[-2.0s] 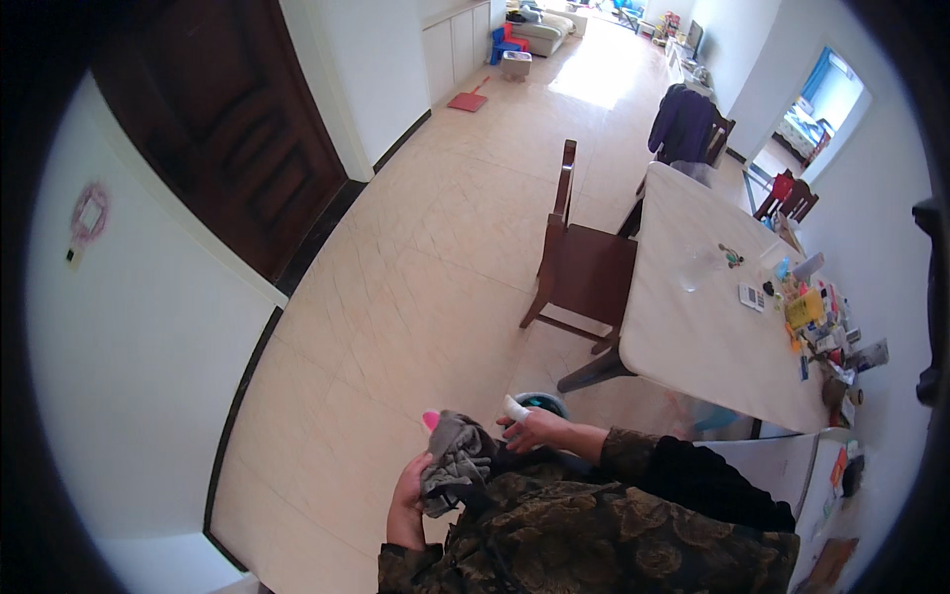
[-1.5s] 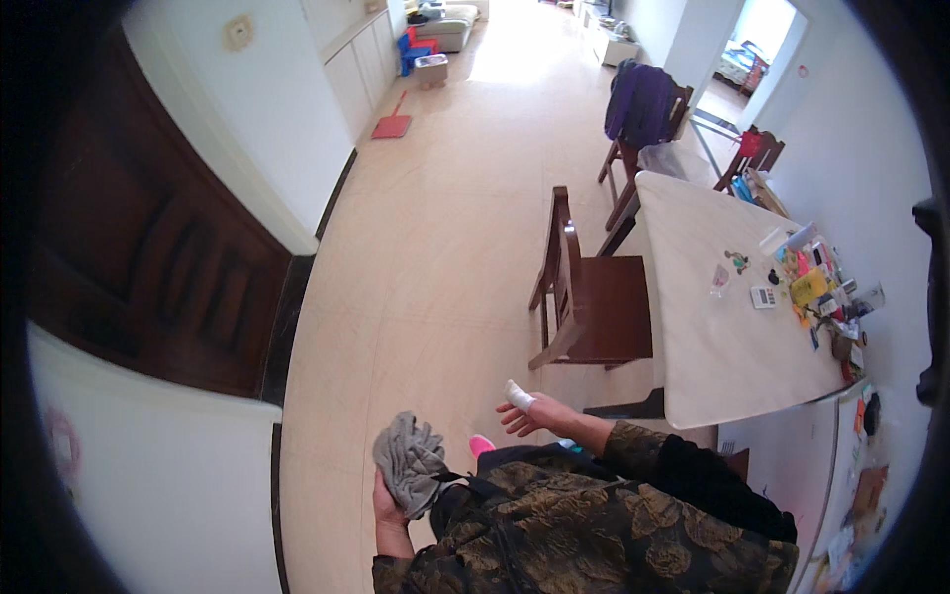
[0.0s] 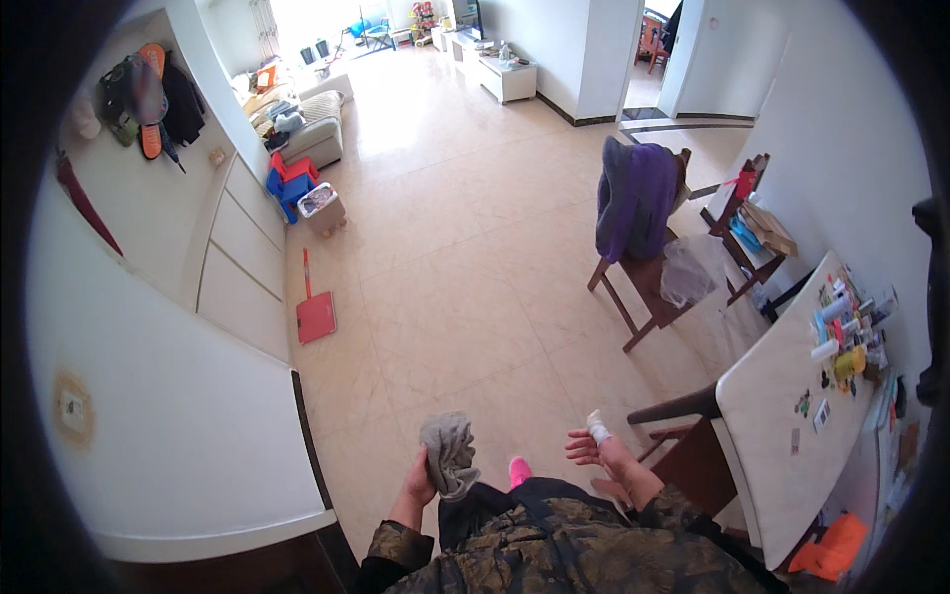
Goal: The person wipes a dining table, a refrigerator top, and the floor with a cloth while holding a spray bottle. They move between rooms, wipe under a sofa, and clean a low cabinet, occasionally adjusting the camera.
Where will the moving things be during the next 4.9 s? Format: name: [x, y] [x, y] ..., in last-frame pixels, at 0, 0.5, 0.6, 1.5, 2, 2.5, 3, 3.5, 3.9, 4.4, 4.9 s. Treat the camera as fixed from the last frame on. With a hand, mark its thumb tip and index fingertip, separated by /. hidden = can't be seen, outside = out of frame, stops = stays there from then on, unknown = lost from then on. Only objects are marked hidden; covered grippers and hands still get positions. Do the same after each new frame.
grey cleaning cloth: [448, 453] [418, 363] [418, 345] [448, 327] [476, 309] [509, 380] [480, 382] [387, 345] [343, 426] [338, 344] [312, 259]
left hand: [424, 437]/[458, 432] [405, 345]/[424, 352] [409, 337]/[425, 345] [454, 333]/[441, 320] [479, 324]/[481, 310] [504, 389]/[513, 388] [475, 390]/[476, 390] [389, 354]/[390, 355] [345, 428]/[344, 430] [336, 351]/[337, 351] [311, 262]/[310, 265]
right hand: [594, 417]/[569, 438] [573, 365]/[551, 386] [562, 357]/[540, 381] [567, 358]/[561, 369] [574, 362]/[568, 375] [566, 366]/[561, 380] [564, 366]/[558, 376] [557, 374]/[555, 372] [568, 359]/[573, 367] [530, 302]/[534, 308] [474, 193]/[474, 196]

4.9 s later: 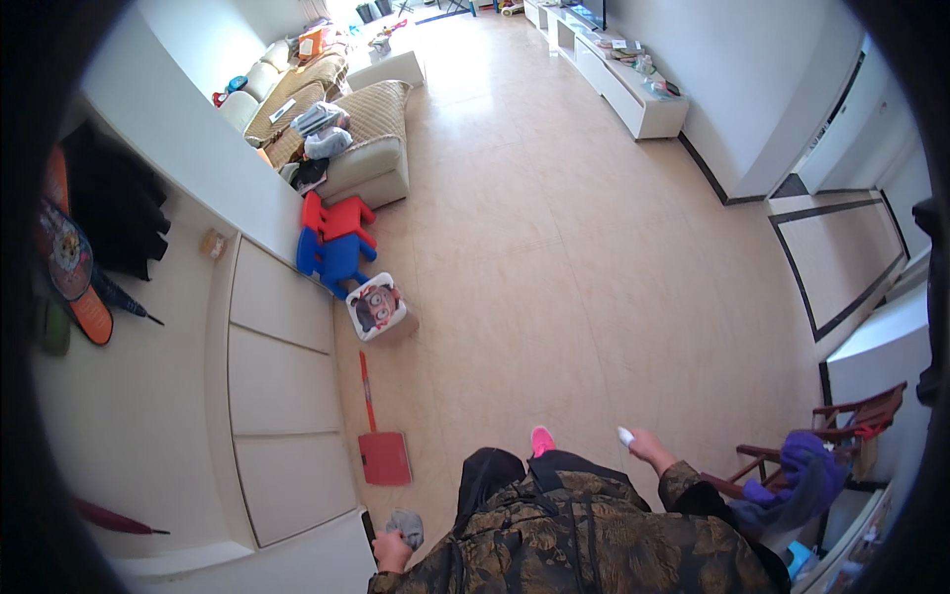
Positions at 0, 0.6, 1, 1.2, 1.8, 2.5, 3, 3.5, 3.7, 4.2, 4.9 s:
grey cleaning cloth: [404, 529] [377, 340] [393, 166] [389, 139] [386, 87] [431, 66] [447, 89] [477, 124] [491, 138] [502, 165] [467, 131]
left hand: [406, 543]/[403, 537] [373, 348]/[373, 344] [391, 172]/[390, 168] [385, 144]/[385, 139] [381, 87]/[382, 85] [428, 65]/[431, 64] [445, 89]/[448, 88] [468, 126]/[474, 124] [481, 138]/[488, 137] [491, 162]/[495, 169] [454, 131]/[463, 134]
right hand: [628, 443]/[626, 442] [590, 334]/[589, 340] [553, 246]/[559, 252] [551, 196]/[552, 201] [489, 156]/[488, 162] [474, 111]/[475, 116] [449, 103]/[447, 109] [450, 108]/[453, 110] [441, 97]/[447, 98] [464, 115]/[463, 112] [461, 105]/[458, 104]

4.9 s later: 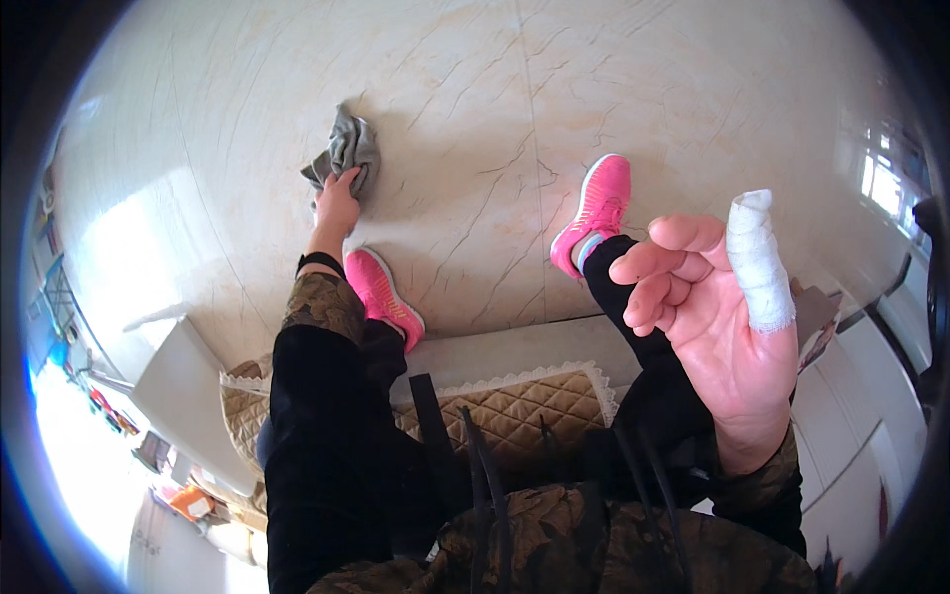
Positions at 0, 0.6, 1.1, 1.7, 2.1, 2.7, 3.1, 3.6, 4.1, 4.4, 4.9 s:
grey cleaning cloth: [347, 153] [460, 201] [460, 198] [458, 203] [468, 243] [404, 165] [491, 226] [486, 182] [304, 130] [278, 203] [248, 194]
left hand: [351, 195]/[360, 165] [484, 244]/[476, 210] [482, 246]/[479, 194] [471, 241]/[493, 196] [490, 250]/[491, 226] [412, 157]/[372, 153] [512, 256]/[521, 240] [497, 218]/[506, 212] [324, 145]/[332, 118] [297, 221]/[298, 186] [266, 207]/[258, 176]
right hand: [769, 225]/[655, 225] [645, 201]/[508, 253] [643, 200]/[522, 251] [746, 214]/[617, 237] [740, 208]/[609, 245] [767, 217]/[626, 222] [746, 229]/[618, 247] [600, 257]/[524, 290] [501, 186]/[467, 236] [412, 221]/[410, 256] [387, 197]/[398, 228]

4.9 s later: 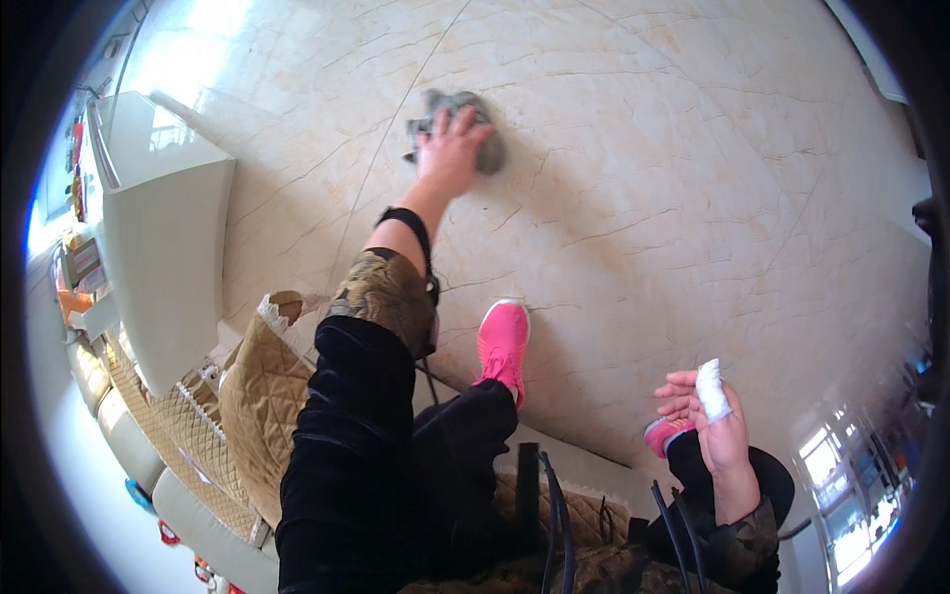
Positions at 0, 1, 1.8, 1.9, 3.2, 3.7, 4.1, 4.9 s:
grey cleaning cloth: [457, 131] [486, 229] outside outside [152, 526] [156, 535] [199, 550] [232, 531]
left hand: [463, 164]/[487, 128] [515, 244]/[508, 206] outside outside [155, 535]/[160, 523] [161, 548]/[165, 534] [200, 558]/[205, 547] [233, 536]/[239, 528]
right hand: [713, 373]/[674, 380] [710, 433]/[685, 435] unknown

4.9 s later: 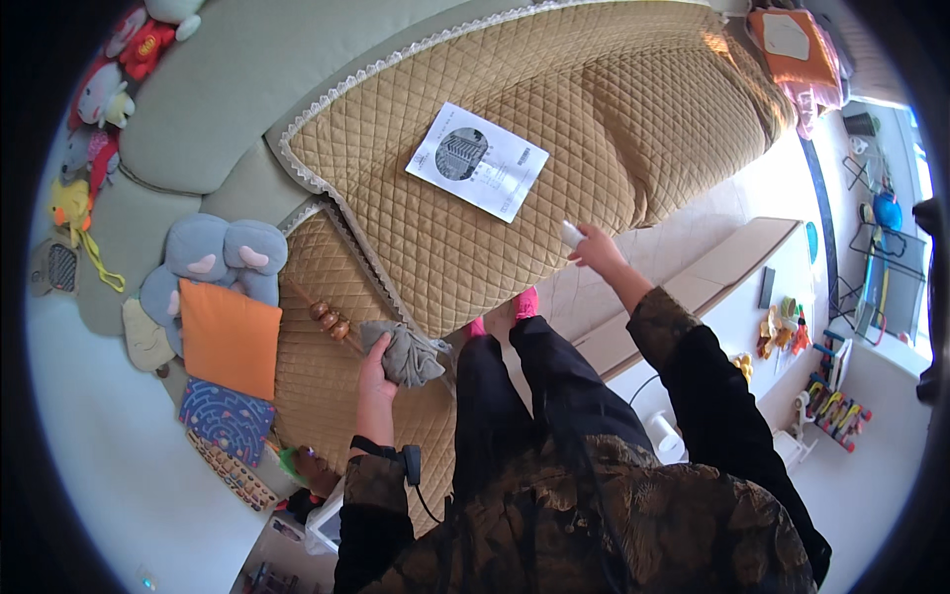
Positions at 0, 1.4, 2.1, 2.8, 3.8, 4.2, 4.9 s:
grey cleaning cloth: [405, 355] [431, 303] [400, 280] [397, 289] [667, 275] [667, 290] [634, 285]
tan quilted sofa cover: [557, 141] [520, 152] [522, 142] [639, 90] stops
left hand: [387, 334]/[391, 328] [403, 272]/[400, 274] [372, 247]/[373, 248] [388, 249]/[396, 253] [734, 291]/[728, 290] [723, 315]/[716, 308] [672, 311]/[679, 316]
right hand: [575, 242]/[568, 234] [433, 59]/[422, 39] [416, 29]/[418, 22] [558, 214]/[564, 189] [674, 390]/[669, 382] [672, 308]/[666, 304] [638, 318]/[635, 315]

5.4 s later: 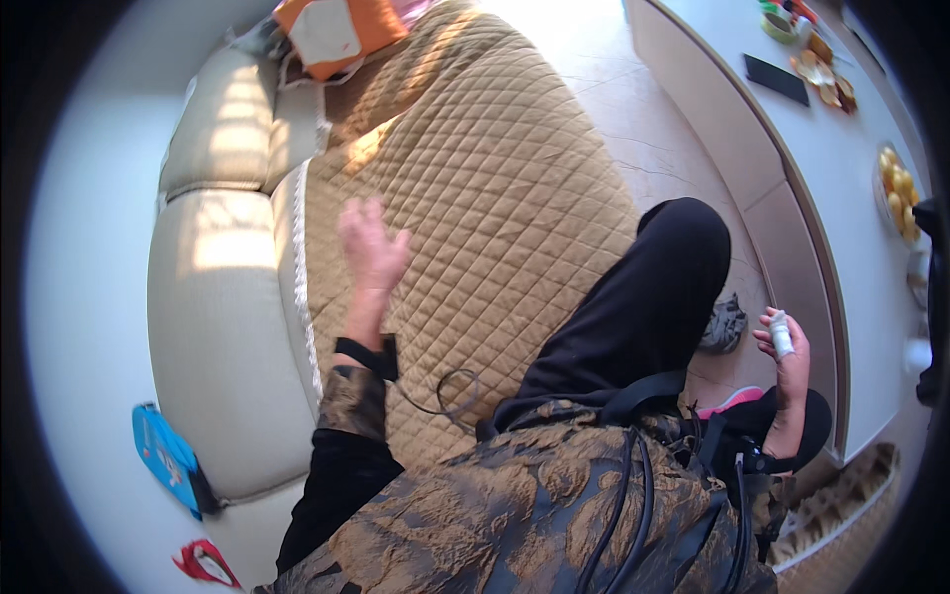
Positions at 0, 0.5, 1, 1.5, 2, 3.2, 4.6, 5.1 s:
tan quilted sofa cover: [475, 245] [465, 233] [474, 218] [477, 219] [486, 223] [531, 151] [488, 177] [474, 139]
left hand: [409, 232]/[381, 200] [333, 271]/[306, 280] [336, 251]/[336, 249] [357, 248]/[343, 252] [334, 268]/[314, 273] [517, 291]/[508, 248] [533, 372]/[512, 390] [414, 156]/[397, 159]
right hand: [779, 318]/[770, 306] [770, 286]/[764, 272] [684, 224]/[683, 200] [661, 240]/[664, 223] [715, 231]/[712, 210] [771, 344]/[769, 332] [639, 457]/[626, 452] [702, 342]/[695, 348]

